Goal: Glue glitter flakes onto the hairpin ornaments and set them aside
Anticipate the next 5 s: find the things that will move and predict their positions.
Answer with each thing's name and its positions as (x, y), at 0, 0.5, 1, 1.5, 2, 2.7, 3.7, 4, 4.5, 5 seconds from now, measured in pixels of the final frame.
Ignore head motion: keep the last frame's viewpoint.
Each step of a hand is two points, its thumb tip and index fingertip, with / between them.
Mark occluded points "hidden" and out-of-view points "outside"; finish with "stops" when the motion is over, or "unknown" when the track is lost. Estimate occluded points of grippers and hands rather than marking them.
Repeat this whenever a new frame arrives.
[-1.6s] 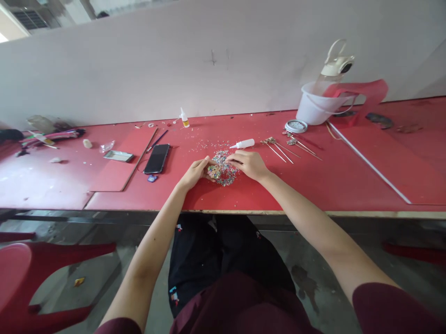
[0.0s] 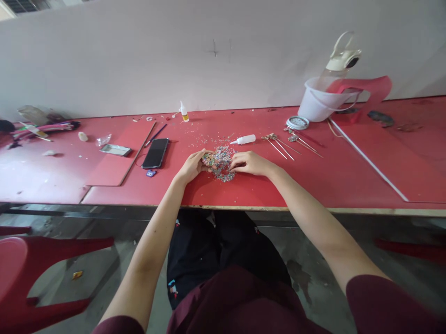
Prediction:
thin dark flake-picking tool: hidden (236, 160) (236, 160) hidden hidden (226, 160) stops
left hand: (207, 149)/(215, 154) (208, 151)/(216, 154) (209, 152)/(216, 154) (208, 152)/(216, 155) (209, 152)/(216, 154) (212, 157)/(220, 157) stops
right hand: (232, 171)/(231, 173) (231, 165)/(231, 165) (231, 164)/(231, 164) (231, 171)/(232, 173) (231, 171)/(232, 172) (223, 162)/(222, 162) stops

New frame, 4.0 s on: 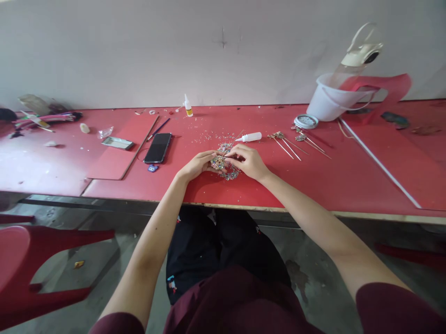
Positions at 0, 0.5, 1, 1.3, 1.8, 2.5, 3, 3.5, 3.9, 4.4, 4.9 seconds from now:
gold hairpin with ornament head: (217, 162) (217, 163) (218, 162) (218, 162) (218, 162) (218, 162) (218, 161) (218, 161) (218, 162) (218, 148) (222, 137)
thin dark flake-picking tool: (230, 157) (231, 156) (230, 156) (231, 157) (230, 156) (230, 156) (230, 157) (230, 157) (230, 157) (236, 143) (237, 132)
left hand: (217, 154)/(225, 155) (217, 155)/(225, 155) (217, 154)/(225, 154) (217, 154)/(224, 155) (217, 155)/(225, 155) (217, 155)/(224, 154) (217, 155)/(225, 155) (218, 154)/(225, 155) (217, 154)/(225, 154) (214, 143)/(222, 142) (219, 134)/(226, 133)
right hand: (226, 159)/(227, 160) (227, 159)/(227, 160) (227, 160)/(226, 160) (227, 159)/(227, 159) (226, 160)/(226, 160) (227, 159)/(227, 160) (227, 160)/(227, 160) (226, 160)/(226, 160) (227, 160)/(227, 160) (233, 146)/(232, 145) (239, 132)/(235, 136)

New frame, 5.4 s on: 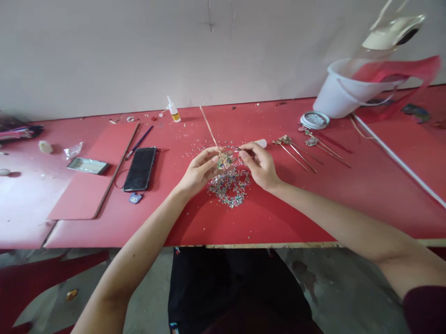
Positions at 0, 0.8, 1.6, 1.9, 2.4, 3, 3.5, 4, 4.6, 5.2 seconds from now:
gold hairpin with ornament head: (222, 157) (230, 158) (237, 160) (235, 167) (230, 173) (225, 167) stops
thin dark flake-picking tool: (242, 149) (241, 154) (249, 144) (248, 149) (246, 152) hidden hidden hidden hidden hidden
left hand: (219, 158)/(223, 152) (227, 163)/(223, 159) (224, 164)/(228, 160) (227, 169)/(230, 167) (230, 175)/(227, 176) (226, 169)/(221, 169) stops
right hand: (240, 153)/(238, 152) (241, 157)/(237, 156) (250, 147)/(247, 149) (247, 152)/(243, 153) (247, 155)/(241, 154) (240, 170)/(234, 172) stops

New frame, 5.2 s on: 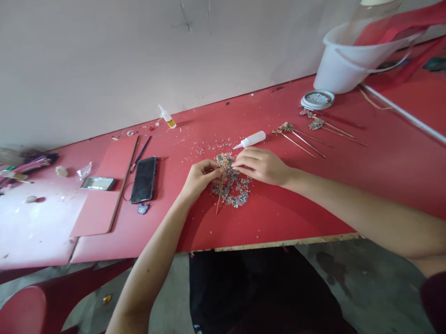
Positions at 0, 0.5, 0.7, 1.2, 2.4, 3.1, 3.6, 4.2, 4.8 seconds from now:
gold hairpin with ornament head: (223, 169) (223, 168) (223, 168) (223, 168) (223, 168) (225, 166) (227, 162) stops
thin dark flake-picking tool: hidden hidden hidden hidden (238, 159) (239, 150) (237, 151) (242, 150) (243, 150)
left hand: (224, 170)/(220, 170) (225, 170)/(220, 171) (225, 170)/(220, 170) (225, 170)/(220, 170) (225, 170)/(220, 169) (225, 168)/(221, 168) (224, 170)/(223, 166) (159, 172)/(152, 162) (156, 171)/(132, 165)
right hand: (236, 169)/(234, 169) (238, 168)/(236, 169) (237, 169)/(235, 169) (237, 168)/(236, 169) (238, 164)/(237, 164) (237, 153)/(239, 160) (235, 157)/(245, 164) stops

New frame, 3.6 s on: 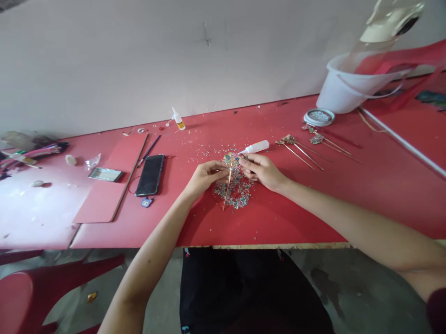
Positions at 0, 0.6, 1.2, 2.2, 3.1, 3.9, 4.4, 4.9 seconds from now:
left hand: (229, 172)/(228, 168) (166, 168)/(160, 159) (163, 167)/(140, 160) unknown

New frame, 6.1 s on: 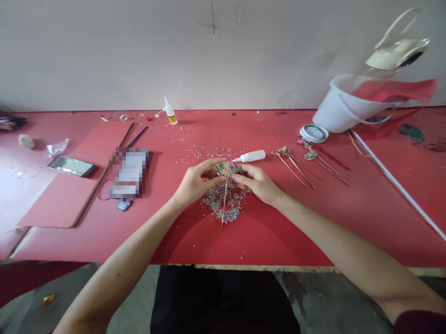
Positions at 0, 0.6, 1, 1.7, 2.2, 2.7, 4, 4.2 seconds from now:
right hand: (231, 176)/(236, 179) (231, 175)/(237, 179) (232, 175)/(236, 179) (229, 178)/(229, 176) (229, 176)/(228, 174) (232, 174)/(234, 177) (235, 178)/(237, 178) (241, 179)/(243, 180)

